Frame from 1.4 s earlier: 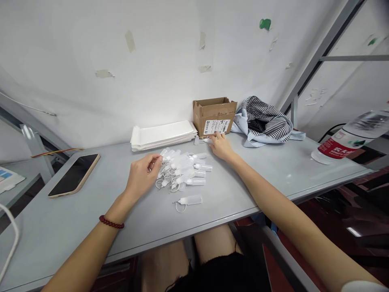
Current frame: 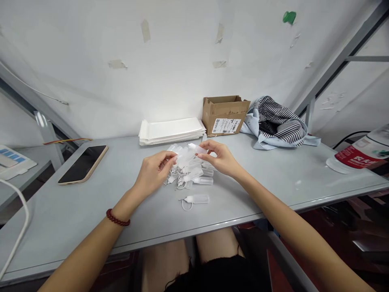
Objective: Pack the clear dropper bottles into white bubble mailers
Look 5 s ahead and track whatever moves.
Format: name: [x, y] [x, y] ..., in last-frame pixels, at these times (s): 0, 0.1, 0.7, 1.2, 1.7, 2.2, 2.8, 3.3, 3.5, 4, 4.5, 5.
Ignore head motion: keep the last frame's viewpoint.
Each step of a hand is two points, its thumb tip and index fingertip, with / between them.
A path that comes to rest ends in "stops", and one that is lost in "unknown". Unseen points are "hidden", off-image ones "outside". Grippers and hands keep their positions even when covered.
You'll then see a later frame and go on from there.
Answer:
clear dropper bottle: [198, 149] [197, 149] [196, 152] [196, 153] [196, 155] [196, 158] [199, 155] [196, 158] [196, 159] [195, 160] [196, 155] [195, 159]
left hand: [175, 159]/[177, 159] [175, 159]/[177, 159] [177, 160]/[179, 161] [178, 161]/[181, 162] [179, 162]/[182, 164] [181, 166]/[185, 169] [182, 164]/[185, 161] [180, 165]/[184, 168] [181, 167]/[184, 169] [178, 165]/[183, 167] [177, 161]/[180, 162] [177, 165]/[181, 166]
right hand: [197, 155]/[197, 151] [198, 154]/[197, 151] [198, 154]/[196, 152] [198, 154]/[195, 154] [198, 155]/[197, 157] [197, 158]/[196, 160] [200, 154]/[198, 156] [197, 158]/[195, 158] [197, 160]/[195, 159] [195, 162]/[192, 160] [196, 158]/[193, 156] [195, 161]/[192, 159]

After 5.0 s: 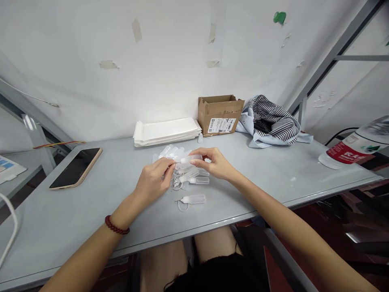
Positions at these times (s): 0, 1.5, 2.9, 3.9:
clear dropper bottle: [200, 138] [200, 138] [197, 143] [193, 151]
left hand: [173, 166]/[177, 167] [163, 153]/[163, 158] [172, 159]/[172, 158] [173, 161]/[175, 162]
right hand: [191, 161]/[187, 159] [198, 145]/[195, 142] [201, 144]/[201, 141] [196, 150]/[194, 149]

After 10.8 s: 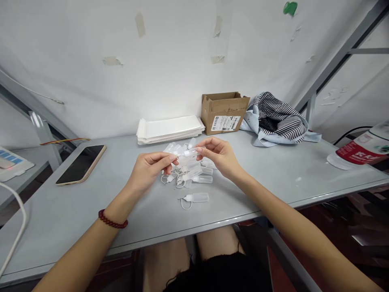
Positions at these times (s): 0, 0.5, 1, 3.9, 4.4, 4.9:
left hand: [176, 157]/[178, 163] [177, 158]/[178, 165] [176, 159]/[177, 167] [141, 136]/[139, 135] [142, 138]/[142, 135] [142, 134]/[145, 133]
right hand: [197, 149]/[199, 149] [194, 152]/[196, 151] [193, 156]/[197, 156] unknown

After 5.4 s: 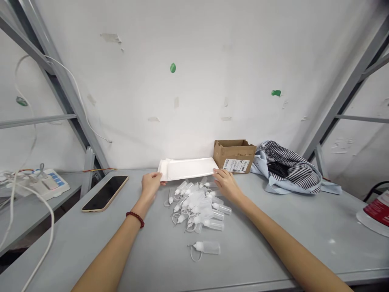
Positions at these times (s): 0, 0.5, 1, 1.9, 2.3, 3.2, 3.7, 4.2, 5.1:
white bubble mailer: [188, 169] [188, 167] [188, 162] [205, 178] [214, 181] [232, 180] [230, 183] [225, 189] [227, 187]
clear dropper bottle: hidden hidden hidden hidden hidden [192, 192] [191, 192] [177, 172] hidden
left hand: [162, 173]/[164, 174] [163, 171]/[163, 172] [159, 169]/[159, 169] [179, 181]/[178, 178] [196, 189]/[194, 181] [196, 192]/[196, 190] [198, 196]/[199, 194] [185, 169]/[184, 169] [188, 189]/[190, 187]
right hand: [216, 180]/[211, 176] [214, 182]/[209, 172] [210, 179]/[209, 169] [207, 191]/[204, 167] [204, 193]/[204, 166] [222, 179]/[217, 168] [220, 183]/[216, 172] [213, 191]/[209, 178] [214, 186]/[213, 172]

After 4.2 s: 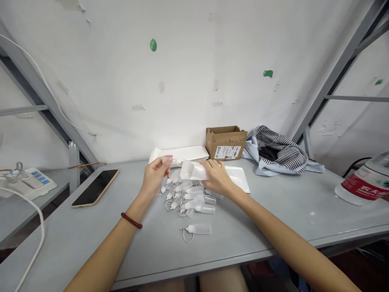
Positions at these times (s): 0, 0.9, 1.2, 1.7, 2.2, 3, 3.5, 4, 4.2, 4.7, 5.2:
clear dropper bottle: hidden [184, 185] [184, 186] [180, 171] hidden hidden hidden hidden hidden hidden hidden
clear dropper bottle: [199, 229] [199, 229] [199, 229] [199, 229] [199, 229] [199, 226] [170, 165] [184, 168] hidden hidden hidden
left hand: [174, 159]/[174, 158] [179, 177]/[182, 175] [182, 191]/[182, 188] [182, 174]/[182, 170] [187, 179]/[193, 178] [199, 234]/[200, 229] [179, 163]/[179, 163] [184, 168]/[187, 168] [186, 171]/[186, 164] [187, 175]/[189, 172] [183, 175]/[184, 176]
right hand: [205, 178]/[200, 166] [206, 173]/[204, 160] [208, 172]/[206, 160] [205, 177]/[200, 165] [202, 181]/[195, 169] [208, 170]/[206, 159] [205, 173]/[202, 161] [202, 176]/[198, 164] [201, 178]/[196, 166] [198, 185]/[192, 172] [198, 186]/[192, 172]

